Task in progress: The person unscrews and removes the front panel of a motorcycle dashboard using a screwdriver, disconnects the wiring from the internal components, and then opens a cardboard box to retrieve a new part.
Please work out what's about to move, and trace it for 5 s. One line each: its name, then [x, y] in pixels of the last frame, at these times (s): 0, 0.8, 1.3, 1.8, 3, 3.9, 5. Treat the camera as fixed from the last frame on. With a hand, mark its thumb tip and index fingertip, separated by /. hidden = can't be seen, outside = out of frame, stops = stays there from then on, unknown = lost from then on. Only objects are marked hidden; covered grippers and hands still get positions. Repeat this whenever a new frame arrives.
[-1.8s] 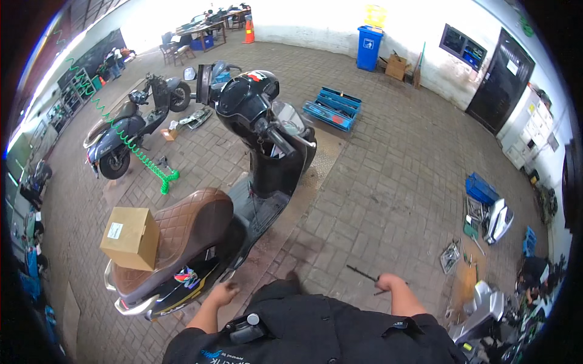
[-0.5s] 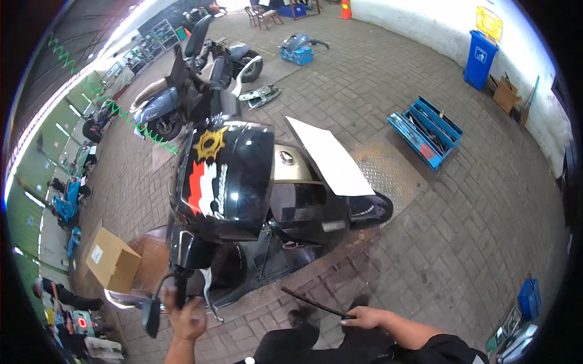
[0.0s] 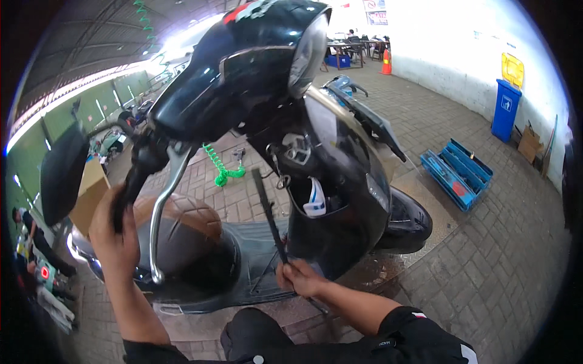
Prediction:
black T-handle socket wrench: [278, 238] [284, 186] [288, 187] [287, 185] [306, 189] [315, 187] [300, 183]
black scooter handlebar with flag-sticker cover: [251, 59] [246, 65] [246, 63] [249, 63] [237, 67] stops
left hand: [122, 209]/[117, 189] [121, 206]/[117, 190] [122, 205]/[117, 190] [123, 205]/[115, 190] [266, 252]/[253, 227] [329, 257]/[337, 247] [282, 250]/[277, 237]
right hand: [279, 265]/[282, 280] [285, 214]/[280, 234] [288, 216]/[282, 236] [289, 214]/[281, 237] [301, 211]/[292, 233] [294, 216]/[289, 219] [282, 217]/[284, 222]

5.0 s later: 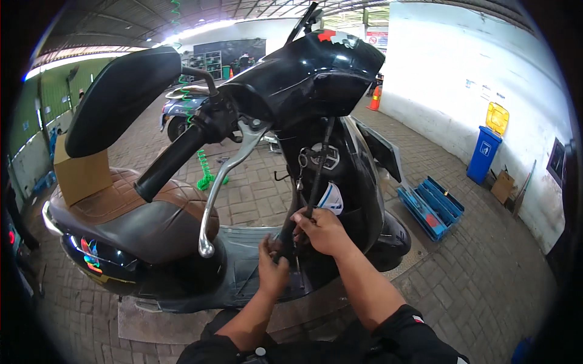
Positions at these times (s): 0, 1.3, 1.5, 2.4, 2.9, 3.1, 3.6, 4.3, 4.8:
left hand: [287, 250]/[280, 238] [292, 255]/[301, 252] [300, 249]/[308, 267] [326, 164]/[309, 173] [322, 168]/[301, 171] [323, 165]/[305, 176] stops
right hand: [298, 216]/[296, 222] [298, 207]/[304, 217] [305, 206]/[300, 213] [303, 207]/[299, 209] [294, 206]/[302, 207] [300, 207]/[300, 208] [294, 205]/[302, 197] [294, 206]/[299, 199] [294, 206]/[299, 202]

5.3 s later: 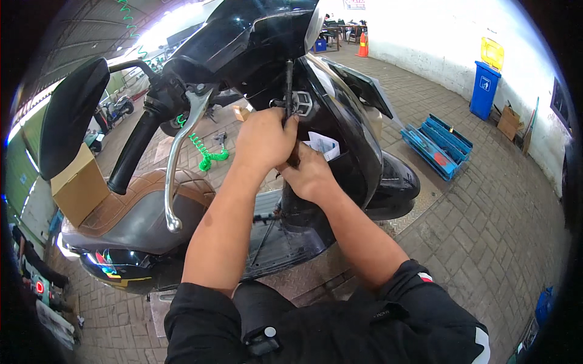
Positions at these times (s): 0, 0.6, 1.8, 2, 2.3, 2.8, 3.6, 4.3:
black T-handle socket wrench: [286, 146] [286, 146] [286, 245] [292, 265] [303, 275] [288, 280] [286, 263] [268, 254]
left hand: [293, 117]/[280, 125] [294, 105]/[283, 112] [254, 234]/[250, 235] [261, 243]/[256, 244] [277, 235]/[271, 233] [262, 245]/[260, 245] [256, 229]/[247, 228] [246, 256]/[244, 252]
right hand: [278, 163]/[286, 156] [280, 163]/[289, 157] [290, 259]/[288, 249] [292, 267]/[285, 264] [305, 277]/[294, 278] [284, 275]/[270, 275] [313, 285]/[312, 279] [307, 311]/[309, 306]

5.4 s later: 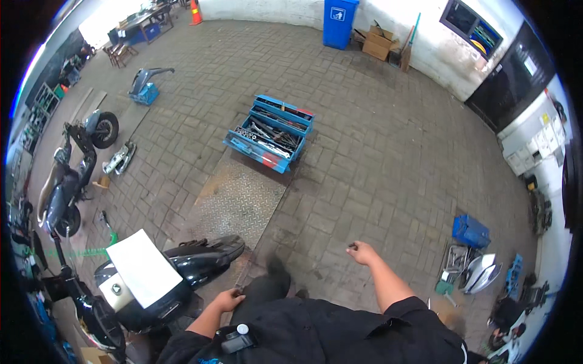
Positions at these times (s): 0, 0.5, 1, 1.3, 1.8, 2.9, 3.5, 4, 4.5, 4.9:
black and yellow screwdriver: hidden hidden hidden hidden [272, 121] hidden [325, 127] [291, 156] [245, 197] [200, 193]
left hand: [244, 295]/[239, 293] [251, 169]/[247, 167] [296, 198]/[289, 202] [330, 199]/[320, 200] [330, 192]/[322, 191] [262, 201]/[255, 203] [298, 232]/[289, 238] [284, 275]/[275, 279] [258, 325]/[251, 327] [253, 309]/[250, 315]
right hand: [345, 251]/[349, 245] [333, 181]/[334, 178] [301, 139]/[300, 138] [276, 126]/[274, 125] [277, 124]/[277, 124] [307, 150]/[303, 153] [331, 126]/[331, 129] [291, 157]/[287, 157] [251, 198]/[242, 197] [201, 193]/[200, 192]

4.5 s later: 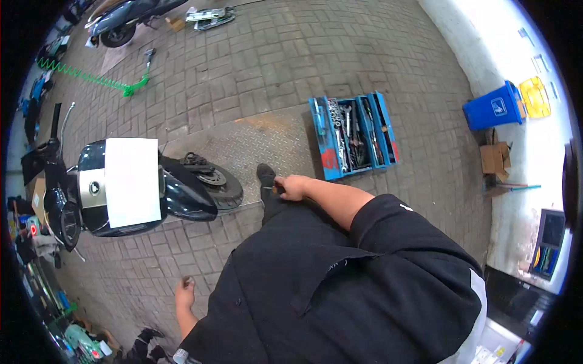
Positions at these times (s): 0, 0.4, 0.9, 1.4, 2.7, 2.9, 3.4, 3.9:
black and yellow screwdriver: [278, 189] [244, 146] [115, 153] [80, 178] [98, 181] [97, 180] [94, 157] [101, 149]
black scooter handlebar with flag-sticker cover: [60, 211] [60, 211] [60, 211] [47, 212] [70, 202] [69, 201] [71, 186] [74, 181]
left hand: [194, 283]/[188, 277] [201, 277]/[195, 274] [148, 261]/[143, 257] [77, 233]/[61, 226] [85, 235]/[90, 223] [83, 234]/[90, 222] [95, 220]/[88, 223] [96, 227]/[84, 222]
right hand: [281, 197]/[276, 184] [245, 149]/[245, 143] [115, 145]/[114, 142] [80, 170]/[82, 165] [77, 170]/[87, 176] [74, 167]/[86, 174] [72, 145]/[82, 152] [76, 136]/[84, 141]

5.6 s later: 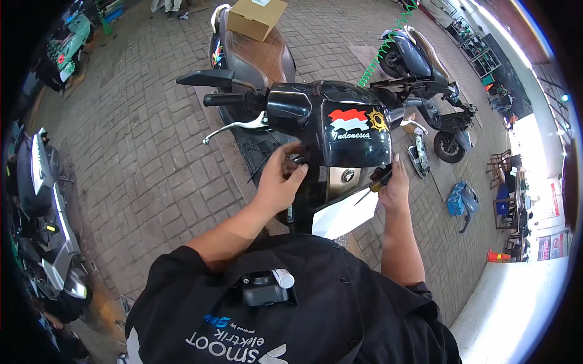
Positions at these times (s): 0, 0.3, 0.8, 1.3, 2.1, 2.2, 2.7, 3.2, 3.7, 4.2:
black and yellow screwdriver: [376, 185] [375, 188] [371, 187] [378, 189] [377, 177] [374, 169] [365, 150] [350, 177] [354, 163] [355, 160]
left hand: [307, 170]/[302, 145] [315, 160]/[311, 135] [308, 151]/[302, 133] [307, 175]/[292, 140] [343, 146]/[322, 107] [348, 153]/[325, 107] [349, 158]/[322, 108] [352, 159]/[328, 110] [354, 162]/[331, 114] [350, 160]/[332, 115]
right hand: [397, 154]/[386, 153] [394, 155]/[384, 154] [388, 154]/[378, 152] [372, 171]/[374, 155] [394, 152]/[381, 153] [393, 149]/[380, 150] [382, 140]/[373, 141] [352, 149]/[345, 146] [350, 155]/[348, 149] [349, 155]/[349, 150]

